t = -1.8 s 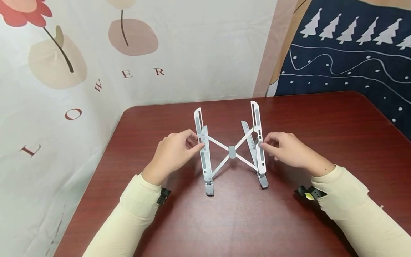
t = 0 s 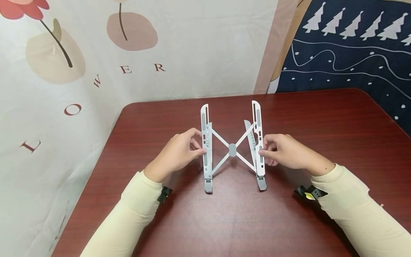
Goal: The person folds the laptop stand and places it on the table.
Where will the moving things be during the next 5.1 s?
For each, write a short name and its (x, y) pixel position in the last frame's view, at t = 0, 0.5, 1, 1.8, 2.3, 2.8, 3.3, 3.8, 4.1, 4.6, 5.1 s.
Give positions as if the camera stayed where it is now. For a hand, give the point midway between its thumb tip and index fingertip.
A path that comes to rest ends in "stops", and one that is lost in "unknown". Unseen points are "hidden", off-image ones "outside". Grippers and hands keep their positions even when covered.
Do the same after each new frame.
left hand: (199, 145) (199, 145) (200, 146) (201, 146) (202, 146) (203, 146) (204, 146) (206, 147) (207, 147) (209, 148) (210, 151)
right hand: (258, 154) (258, 154) (257, 155) (256, 154) (256, 155) (255, 155) (254, 156) (253, 156) (253, 158) (252, 158) (249, 159)

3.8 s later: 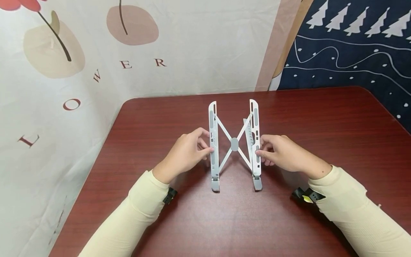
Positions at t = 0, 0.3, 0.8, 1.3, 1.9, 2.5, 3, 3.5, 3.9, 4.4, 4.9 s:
left hand: (206, 144) (208, 144) (210, 145) (211, 148) (212, 149) (213, 149) (215, 149) (215, 149) stops
right hand: (254, 154) (253, 155) (252, 156) (250, 157) (249, 157) (249, 157) (249, 157) (247, 158) stops

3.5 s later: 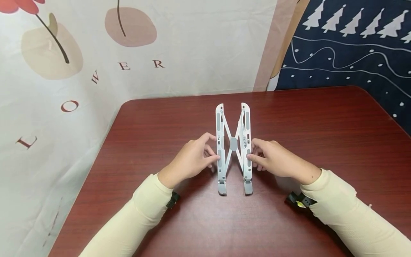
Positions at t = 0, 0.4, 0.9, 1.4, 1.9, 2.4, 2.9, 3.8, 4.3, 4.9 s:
left hand: (213, 150) (214, 150) (215, 151) (216, 151) (216, 152) (217, 152) (217, 152) (220, 154) stops
right hand: (245, 158) (244, 158) (243, 158) (242, 159) (241, 159) (240, 160) stops

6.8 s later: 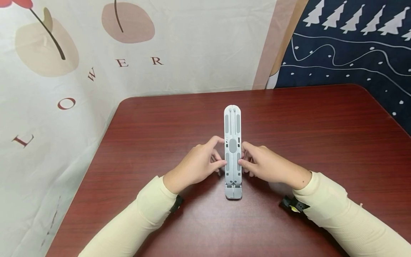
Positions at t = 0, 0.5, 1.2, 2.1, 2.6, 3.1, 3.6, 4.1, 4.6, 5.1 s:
left hand: (221, 154) (221, 153) (220, 154) (220, 154) (220, 154) (221, 155) (219, 162) stops
right hand: (235, 161) (235, 161) (238, 150) (232, 106) (227, 106) (227, 108) (228, 108) (229, 108) (231, 108) (237, 107)

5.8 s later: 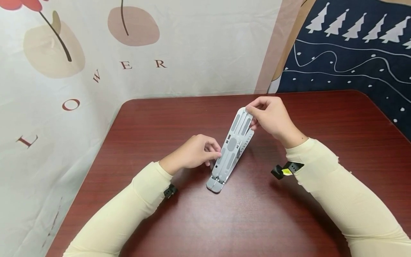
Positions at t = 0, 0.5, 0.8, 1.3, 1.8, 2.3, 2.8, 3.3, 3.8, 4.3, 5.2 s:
white folding laptop stand: (232, 145) (232, 144) (230, 144) (231, 144) (233, 144) (235, 141) (236, 141) (236, 141) (234, 139) (232, 137) (231, 135)
left hand: (215, 156) (205, 169) (203, 180) (204, 186) (204, 183) (200, 175) (201, 177) (204, 177) (201, 172) (198, 167) (196, 165)
right hand: (240, 109) (240, 108) (237, 107) (239, 107) (242, 107) (249, 107) (250, 108) (251, 108) (251, 108) (250, 107) (257, 104)

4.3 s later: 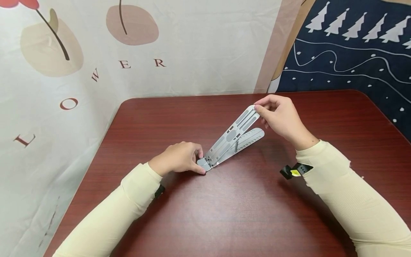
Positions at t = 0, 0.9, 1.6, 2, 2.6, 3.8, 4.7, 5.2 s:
left hand: (197, 167) (195, 164) (195, 165) (195, 165) (195, 165) (195, 164) (194, 158) (194, 157)
right hand: (250, 107) (256, 104) (259, 120) (257, 126) (256, 130) (258, 137) (262, 146) (264, 151)

